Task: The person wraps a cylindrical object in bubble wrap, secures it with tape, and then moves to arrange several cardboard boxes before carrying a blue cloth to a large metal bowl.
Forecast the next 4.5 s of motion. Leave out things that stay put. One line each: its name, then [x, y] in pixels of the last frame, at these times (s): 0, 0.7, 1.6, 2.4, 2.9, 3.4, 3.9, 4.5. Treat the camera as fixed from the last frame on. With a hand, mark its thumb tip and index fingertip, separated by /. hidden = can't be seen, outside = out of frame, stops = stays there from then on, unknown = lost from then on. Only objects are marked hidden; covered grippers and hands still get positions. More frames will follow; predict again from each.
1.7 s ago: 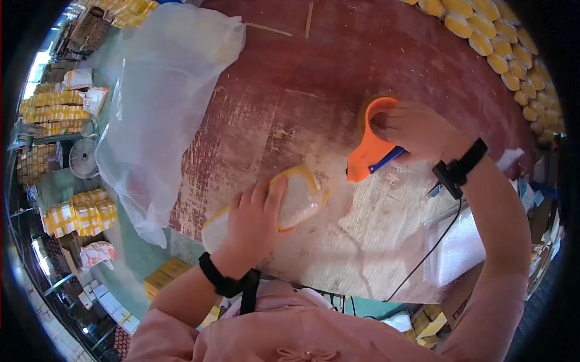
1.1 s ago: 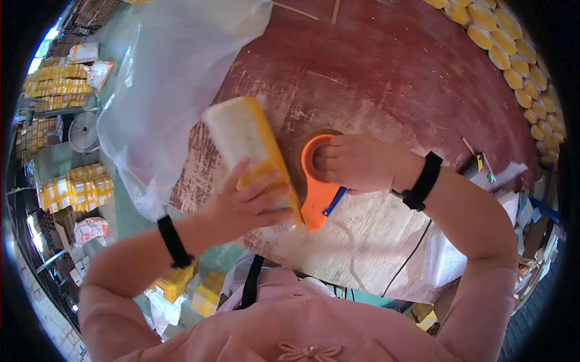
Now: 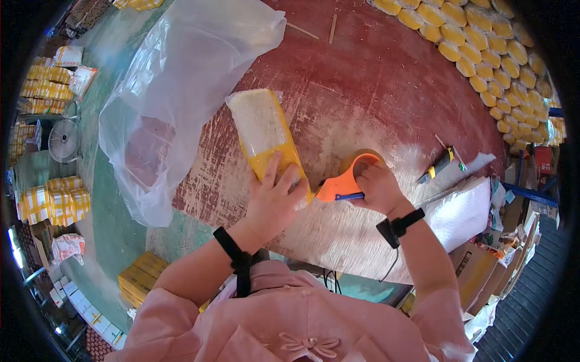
yellow-taped wrapped cylinder: [269, 150] [268, 141] [267, 146] [268, 142] [260, 149] [267, 142] [256, 165] [213, 195]
orange and blue tape dispenser: [350, 179] [348, 182] [346, 199] [351, 184] [348, 190] [348, 192] [356, 197] [356, 197]
left hand: [294, 205]/[303, 184] [295, 202]/[307, 179] [294, 200]/[304, 184] [289, 204]/[298, 194] [264, 217]/[265, 195] [264, 198]/[268, 171] [242, 215]/[216, 179] [178, 229]/[172, 193]
right hand: [354, 202]/[361, 188] [347, 204]/[361, 187] [331, 216]/[349, 215] [348, 201]/[366, 203] [335, 212]/[355, 202] [343, 217]/[360, 204] [292, 119]/[299, 110] [260, 154]/[267, 133]

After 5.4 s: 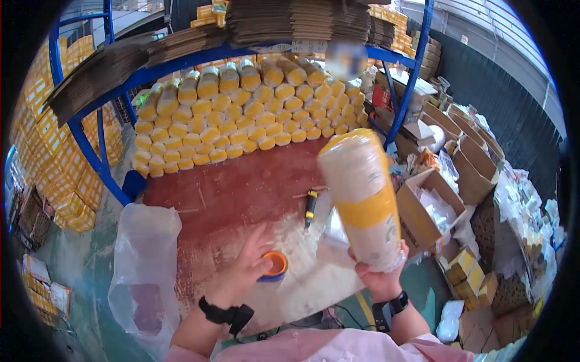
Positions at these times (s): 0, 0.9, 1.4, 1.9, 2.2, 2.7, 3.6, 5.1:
yellow-taped wrapped cylinder: [362, 199] [357, 76] [325, 67] hidden hidden hidden hidden hidden
large translucent plastic bag: [145, 271] [145, 271] [145, 271] [145, 271] [145, 271] [144, 268] [155, 288] [180, 307]
left hand: [273, 263]/[262, 227] [328, 268]/[310, 248] [311, 263]/[300, 253] [325, 269]/[309, 246] [246, 267]/[242, 262] [142, 275]/[144, 273] [159, 277]/[156, 279] [202, 305]/[203, 296]
right hand: [404, 240]/[374, 226] [372, 78]/[371, 83] [327, 77]/[345, 69] [355, 143]/[346, 142] [367, 139]/[357, 138] [195, 210]/[194, 205] [180, 277]/[180, 279] [179, 272]/[182, 271]

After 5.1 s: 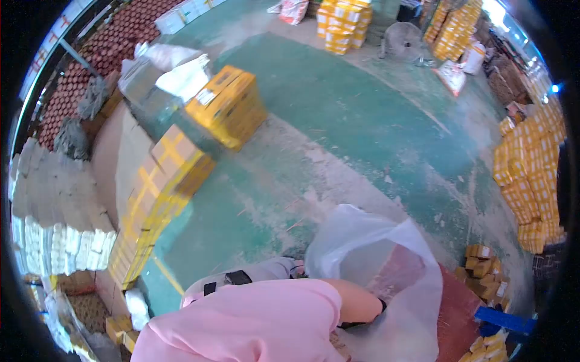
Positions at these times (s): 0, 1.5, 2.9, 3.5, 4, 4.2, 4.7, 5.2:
large translucent plastic bag: [385, 281] [447, 338] stops
beige cylinder with green print: hidden [367, 262] [366, 347] outside outside stops
clear bubble wrap sleeve: outside outside outside hidden outside outside hidden [380, 330]
left hand: [362, 334]/[366, 343] [354, 322]/[369, 295] outside outside unknown
right hand: [403, 340]/[402, 332] outside outside unknown

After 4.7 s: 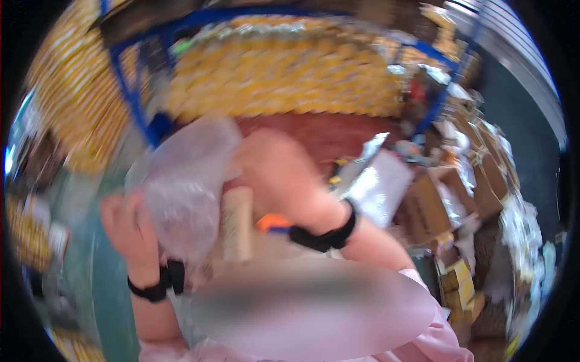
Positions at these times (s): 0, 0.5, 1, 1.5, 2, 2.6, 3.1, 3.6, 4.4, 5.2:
beige cylinder with green print: [237, 224] [232, 221] [246, 248] [247, 274] [239, 262] [222, 260] [209, 264] [196, 256] [207, 241] [181, 225]
clear bubble wrap sleeve: [184, 204] [147, 281] [147, 230] [203, 224] [199, 215] [188, 237] [185, 234] [176, 233] [192, 235] [175, 231]
left hand: [142, 206]/[138, 193] [154, 273]/[147, 271] [136, 229]/[129, 229] [203, 237]/[201, 240] [209, 263]/[208, 259] [209, 281]/[209, 276] [188, 255]/[206, 255] [187, 258]/[201, 255] [203, 272]/[202, 269] [172, 236]/[166, 217]
right hand: [248, 181]/[238, 166] [223, 236]/[247, 209] [256, 259]/[256, 247] [264, 295]/[255, 254] [249, 281]/[247, 247] [231, 279]/[233, 246] [214, 280]/[217, 254] [207, 254]/[204, 250] [223, 274]/[223, 245] [191, 233]/[191, 211]

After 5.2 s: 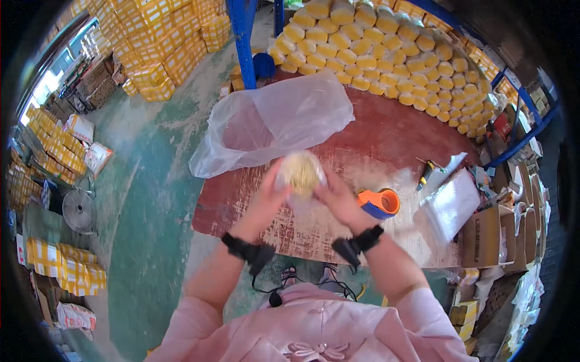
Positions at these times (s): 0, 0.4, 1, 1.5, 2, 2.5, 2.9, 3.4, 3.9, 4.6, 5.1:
beige cylinder with green print: [301, 179] [329, 173] [355, 193] [343, 192] [346, 192] [344, 191] [322, 210] [325, 207] [328, 213] [335, 202] [330, 205]
clear bubble wrap sleeve: [301, 186] [328, 181] [356, 195] [345, 196] [344, 192] [344, 191] [322, 210] [324, 209] [328, 213] [335, 203] [329, 206]
left hand: [290, 189]/[285, 166] [298, 166]/[304, 169] [348, 196]/[352, 181] [312, 169]/[313, 162] [315, 166]/[317, 161] [346, 211]/[351, 177] [353, 234]/[364, 226] [299, 213]/[307, 206] [300, 208]/[303, 204] [310, 192]/[311, 190] [289, 219]/[291, 216]
right hand: [314, 192]/[317, 168] [366, 155]/[357, 154] [382, 175]/[375, 170] [368, 180]/[367, 176] [377, 186]/[374, 182] [349, 190]/[350, 166] [371, 217]/[368, 214] [345, 227]/[347, 212] [352, 225]/[356, 217] [360, 206]/[358, 202] [359, 225]/[352, 222]

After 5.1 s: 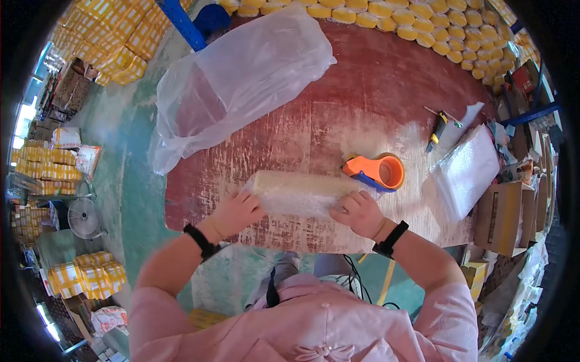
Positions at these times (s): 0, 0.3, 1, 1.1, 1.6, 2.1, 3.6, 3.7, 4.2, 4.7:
orange and blue tape dispenser: [375, 172] [375, 172] [394, 151] [397, 153] [347, 196] [334, 203] [350, 220] [335, 217] [333, 208] [329, 207]
beige cylinder with green print: [304, 193] [308, 196] [308, 176] [310, 172] [289, 170] [285, 167] [289, 167] [290, 174] [305, 160] [307, 141]
clear bubble wrap sleeve: [302, 195] [306, 198] [311, 178] [312, 173] [293, 170] [289, 167] [301, 168] [297, 171] [305, 160] [312, 139]
left hand: [253, 216]/[254, 212] [297, 223]/[323, 213] [311, 192]/[334, 179] [308, 189]/[327, 171] [281, 204]/[294, 190] [281, 202]/[295, 189] [278, 196]/[300, 166] [290, 193]/[305, 159] [291, 186]/[316, 154] [288, 161]/[308, 121]
right hand: [345, 217]/[334, 214] [348, 221]/[340, 215] [395, 178]/[405, 169] [399, 184]/[411, 172] [347, 220]/[349, 205] [331, 213]/[338, 210] [351, 227]/[350, 222] [337, 228]/[337, 227] [334, 221]/[335, 218] [329, 216]/[333, 218]

